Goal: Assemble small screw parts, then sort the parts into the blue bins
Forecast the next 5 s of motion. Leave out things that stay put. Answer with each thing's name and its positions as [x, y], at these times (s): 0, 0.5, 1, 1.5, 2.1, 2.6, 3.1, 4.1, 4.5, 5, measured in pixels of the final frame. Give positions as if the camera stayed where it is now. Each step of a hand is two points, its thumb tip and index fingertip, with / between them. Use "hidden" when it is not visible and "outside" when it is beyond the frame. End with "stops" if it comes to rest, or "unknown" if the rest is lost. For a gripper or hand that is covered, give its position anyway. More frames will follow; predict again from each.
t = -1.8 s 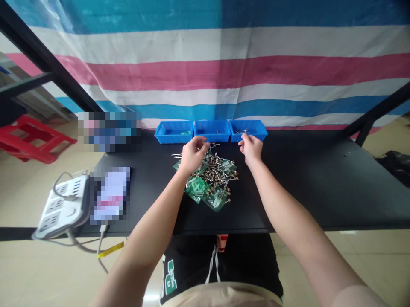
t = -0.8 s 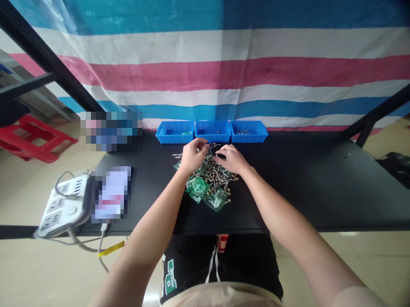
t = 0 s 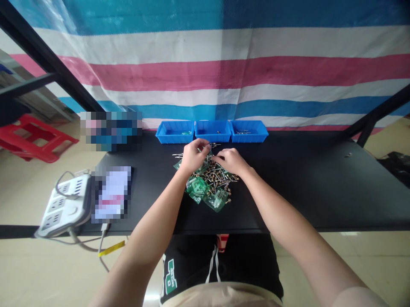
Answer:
left hand: [209, 146]/[209, 146] [209, 146]/[209, 146] [213, 148]/[213, 145] [214, 150]/[215, 148] [212, 149]/[210, 145] [205, 145]/[203, 140] [203, 144]/[202, 141] [208, 156]/[208, 153] [208, 156]/[208, 152] [218, 155]/[219, 153]
right hand: [212, 158]/[216, 163] [216, 161]/[215, 162] [216, 153]/[214, 148] [213, 152]/[213, 149] [214, 155]/[210, 145] [217, 151]/[213, 140] [213, 144]/[216, 132] [211, 162]/[210, 156] [214, 157]/[214, 158] [219, 150]/[221, 151]

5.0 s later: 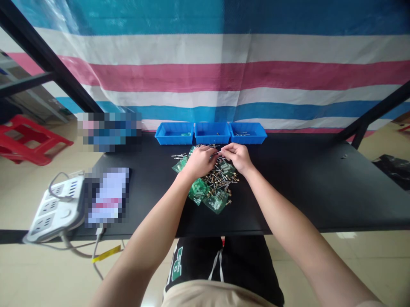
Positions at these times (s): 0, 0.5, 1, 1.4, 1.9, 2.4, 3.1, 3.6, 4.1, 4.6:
long silver screw: [220, 153] [218, 153] [221, 148] [236, 135] [245, 133] hidden hidden hidden hidden hidden
left hand: [218, 156]/[219, 154] [218, 152]/[212, 161] [214, 143]/[208, 159] [215, 146]/[209, 159] [211, 149]/[207, 158] [209, 152]/[206, 156] [210, 156]/[210, 156] [212, 156]/[212, 153] [217, 155]/[216, 158] [213, 152]/[215, 153]
right hand: [219, 150]/[221, 151] [220, 152]/[219, 154] [224, 150]/[225, 153] [236, 138]/[237, 141] [242, 137]/[244, 139] [228, 145]/[229, 140] [217, 158]/[216, 161] [219, 153]/[219, 157] [217, 150]/[217, 153] [220, 148]/[221, 151]

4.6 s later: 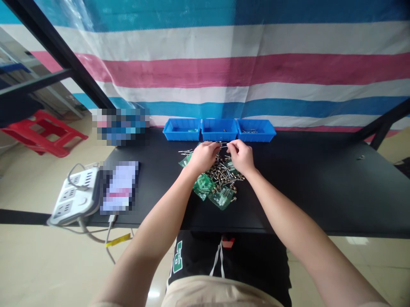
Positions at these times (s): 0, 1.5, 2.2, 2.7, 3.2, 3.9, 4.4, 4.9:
long silver screw: [224, 147] [251, 129] [253, 133] hidden hidden hidden hidden hidden
left hand: [219, 148]/[221, 150] [216, 139]/[211, 150] [217, 142]/[212, 151] [217, 149]/[214, 151] [217, 149]/[214, 152] [217, 151]/[217, 149] [226, 153]/[227, 150] [220, 153]/[222, 152]
right hand: [227, 144]/[228, 148] [249, 131]/[250, 137] [257, 129]/[255, 135] [227, 149]/[227, 144] [222, 157]/[221, 157] [222, 152]/[226, 154] stops

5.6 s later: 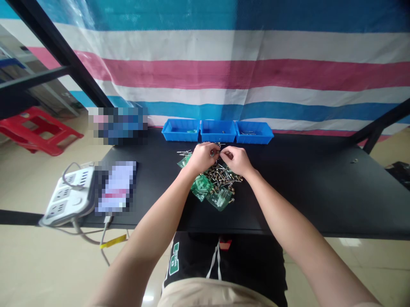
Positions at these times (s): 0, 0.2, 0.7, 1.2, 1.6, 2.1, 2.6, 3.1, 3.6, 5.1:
left hand: [216, 154]/[220, 152] [216, 153]/[220, 146] [220, 152]/[222, 143] [219, 150]/[219, 149] [216, 149]/[219, 147] [214, 146]/[215, 141] [215, 148]/[215, 144] [215, 149]/[215, 145] [213, 153]/[215, 154] [214, 154]/[219, 146]
right hand: [221, 154]/[221, 156] [225, 148]/[226, 151] [225, 147]/[227, 151] [220, 153]/[217, 147] [218, 156]/[215, 144] [221, 149]/[227, 131] [217, 149]/[224, 133] [220, 150]/[220, 142] [216, 158]/[216, 155] [220, 152]/[218, 153]

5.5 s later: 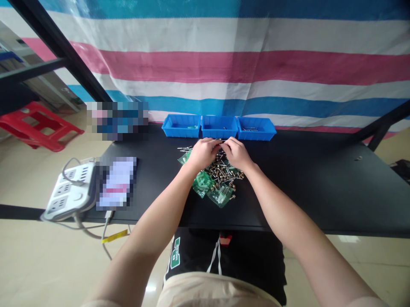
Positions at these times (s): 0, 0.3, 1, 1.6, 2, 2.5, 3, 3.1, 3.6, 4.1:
left hand: [220, 146]/[223, 143] [217, 144]/[219, 143] [214, 141]/[213, 135] [213, 144]/[214, 141] [209, 148]/[213, 144] [213, 151]/[214, 146] [215, 151]/[216, 147] [215, 150]/[217, 147] [218, 147]/[219, 148] [220, 141]/[219, 143]
right hand: [222, 144]/[221, 150] [223, 145]/[219, 143] [222, 146]/[223, 128] [224, 142]/[230, 128] [218, 152]/[218, 142] [219, 153]/[217, 154] [220, 149]/[218, 152] [220, 148]/[218, 150] [221, 143]/[225, 151] [219, 146]/[216, 147]

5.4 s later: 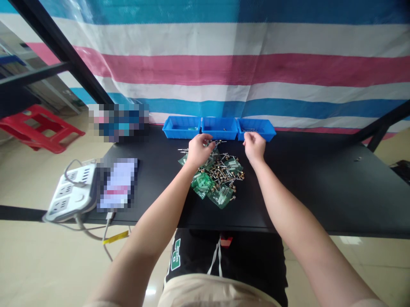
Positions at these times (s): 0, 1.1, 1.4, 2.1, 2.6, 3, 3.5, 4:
long silver screw: hidden hidden hidden [220, 144] [220, 144] [219, 146] [220, 146] [229, 134]
left hand: [213, 143]/[213, 139] [208, 149]/[208, 150] [207, 144]/[207, 145] [220, 143]/[219, 145] [221, 142]/[218, 138] [218, 140]/[216, 137] [216, 141]/[216, 138] [215, 141]/[213, 133]
right hand: [245, 131]/[243, 137] [219, 154]/[220, 152] [219, 152]/[219, 148] [220, 148]/[218, 149] [223, 147]/[218, 143] [218, 150]/[215, 148] [221, 148]/[221, 152] [233, 138]/[232, 143]

